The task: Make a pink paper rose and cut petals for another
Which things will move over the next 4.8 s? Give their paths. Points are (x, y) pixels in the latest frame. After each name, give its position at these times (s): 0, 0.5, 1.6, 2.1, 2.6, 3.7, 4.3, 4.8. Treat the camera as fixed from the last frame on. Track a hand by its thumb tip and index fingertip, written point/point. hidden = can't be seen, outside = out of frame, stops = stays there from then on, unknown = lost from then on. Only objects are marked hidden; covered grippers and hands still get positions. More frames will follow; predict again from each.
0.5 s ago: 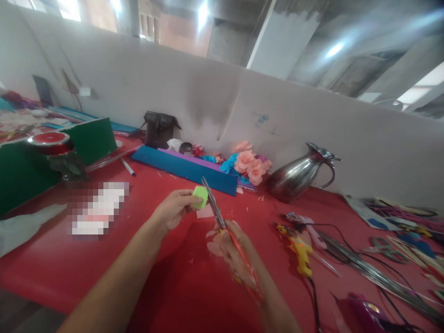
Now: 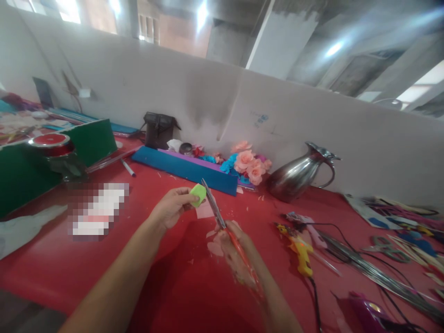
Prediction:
yellow-handled scissors: (225, 230) (246, 223) (234, 230) (237, 234) (237, 239) (244, 244) (252, 241) (255, 233)
green petal template: (198, 194) (217, 219) (209, 205) (210, 208) (209, 210) (208, 218) (208, 220) (208, 216)
left hand: (200, 198)/(199, 196) (215, 224)/(215, 222) (213, 203)/(211, 202) (215, 205)/(214, 203) (214, 207)/(213, 207) (213, 222)/(216, 218) (214, 223)/(215, 223) (212, 217)/(215, 207)
right hand: (219, 226)/(217, 234) (225, 225)/(226, 218) (224, 246)/(228, 222) (228, 244)/(229, 225) (233, 245)/(228, 234) (248, 255)/(232, 240) (253, 251)/(240, 238) (262, 240)/(258, 234)

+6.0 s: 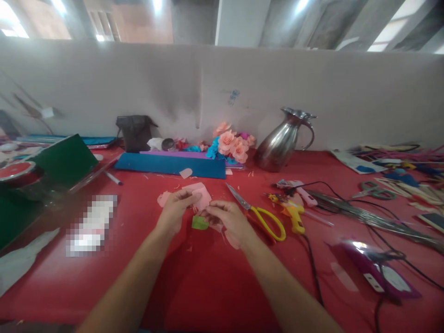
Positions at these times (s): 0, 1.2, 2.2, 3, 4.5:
stack of pink paper petals: (202, 209) (224, 189) (219, 191) (219, 191) (211, 202)
single pink paper petal: (186, 173) (186, 173) (167, 197) (167, 197) hidden
left hand: (200, 195)/(198, 200) (170, 174)/(170, 172) (157, 194)/(167, 195) (141, 209)/(145, 211) (210, 197)/(206, 197)
right hand: (206, 207)/(205, 211) (226, 191)/(226, 193) (221, 194)/(222, 194) (221, 194)/(222, 195) (217, 200)/(215, 203)

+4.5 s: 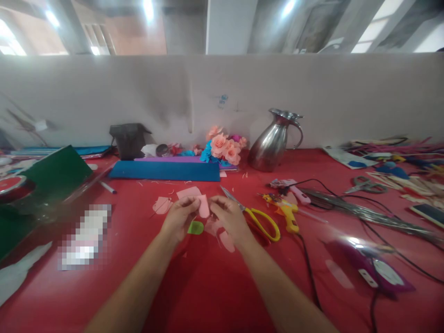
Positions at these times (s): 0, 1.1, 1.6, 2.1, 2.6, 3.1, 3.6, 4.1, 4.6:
stack of pink paper petals: (203, 205) (200, 205) (205, 199) (205, 199) (205, 200) (205, 202) (210, 201) stops
left hand: (201, 201)/(199, 201) (206, 207)/(202, 201) (211, 206)/(212, 199) (206, 203)/(207, 204) (205, 204)/(208, 204) (202, 201)/(202, 206) (208, 210)/(215, 197) (201, 199)/(208, 205) (208, 204)/(212, 198)

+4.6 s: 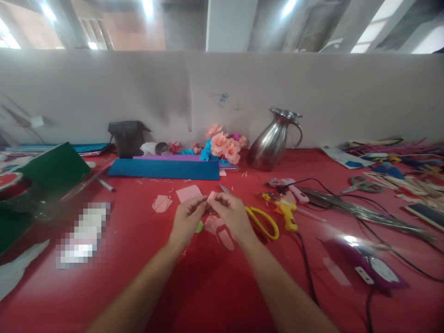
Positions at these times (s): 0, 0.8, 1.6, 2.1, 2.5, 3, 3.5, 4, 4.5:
left hand: (208, 202)/(212, 197) (207, 201)/(211, 201) (210, 204)/(213, 205) (209, 209)/(215, 200) (201, 197)/(200, 201) (201, 202)/(198, 197) (206, 204)/(206, 199) (207, 203)/(209, 197) (209, 204)/(210, 198)

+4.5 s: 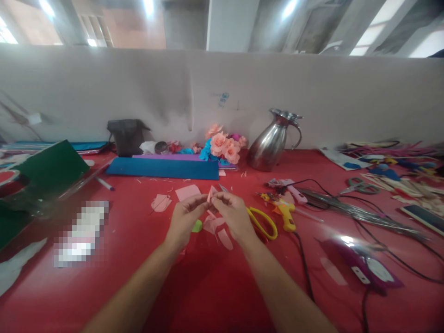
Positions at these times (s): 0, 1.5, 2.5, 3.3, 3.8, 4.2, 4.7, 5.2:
stack of pink paper petals: (212, 195) (211, 195) (212, 195) (209, 195) (198, 200) (142, 192) (145, 201) (145, 201)
left hand: (208, 203)/(210, 197) (206, 203)/(207, 201) (204, 204)/(209, 204) (205, 198)/(209, 197) (201, 199)/(196, 206) (147, 193)/(147, 191) unknown
right hand: (212, 199)/(211, 203) (209, 202)/(210, 203) (211, 202)/(213, 205) (211, 202)/(210, 202) (204, 206)/(203, 206) stops

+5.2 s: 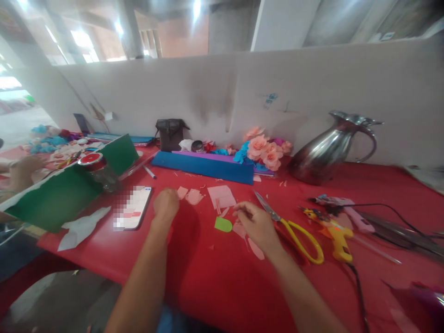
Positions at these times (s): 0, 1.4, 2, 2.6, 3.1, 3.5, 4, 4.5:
thin pink paper scraps: (221, 211) hidden (223, 211) (222, 215) (232, 215) (232, 216) hidden hidden
pink paper offcut: hidden hidden (242, 221) (243, 222) (241, 224) (242, 220) (252, 213) (245, 215)
left hand: (175, 198)/(178, 199) (216, 201)/(219, 199) (223, 211)/(221, 208) (214, 218)/(216, 221) (227, 210)/(232, 207) (226, 209)/(230, 214) unknown
right hand: (240, 211)/(235, 212) (239, 219)/(235, 221) (249, 213)/(242, 209) (244, 227)/(248, 228) (242, 219)/(240, 221) (247, 218)/(241, 216) (254, 214)/(249, 208) (244, 218)/(245, 220)

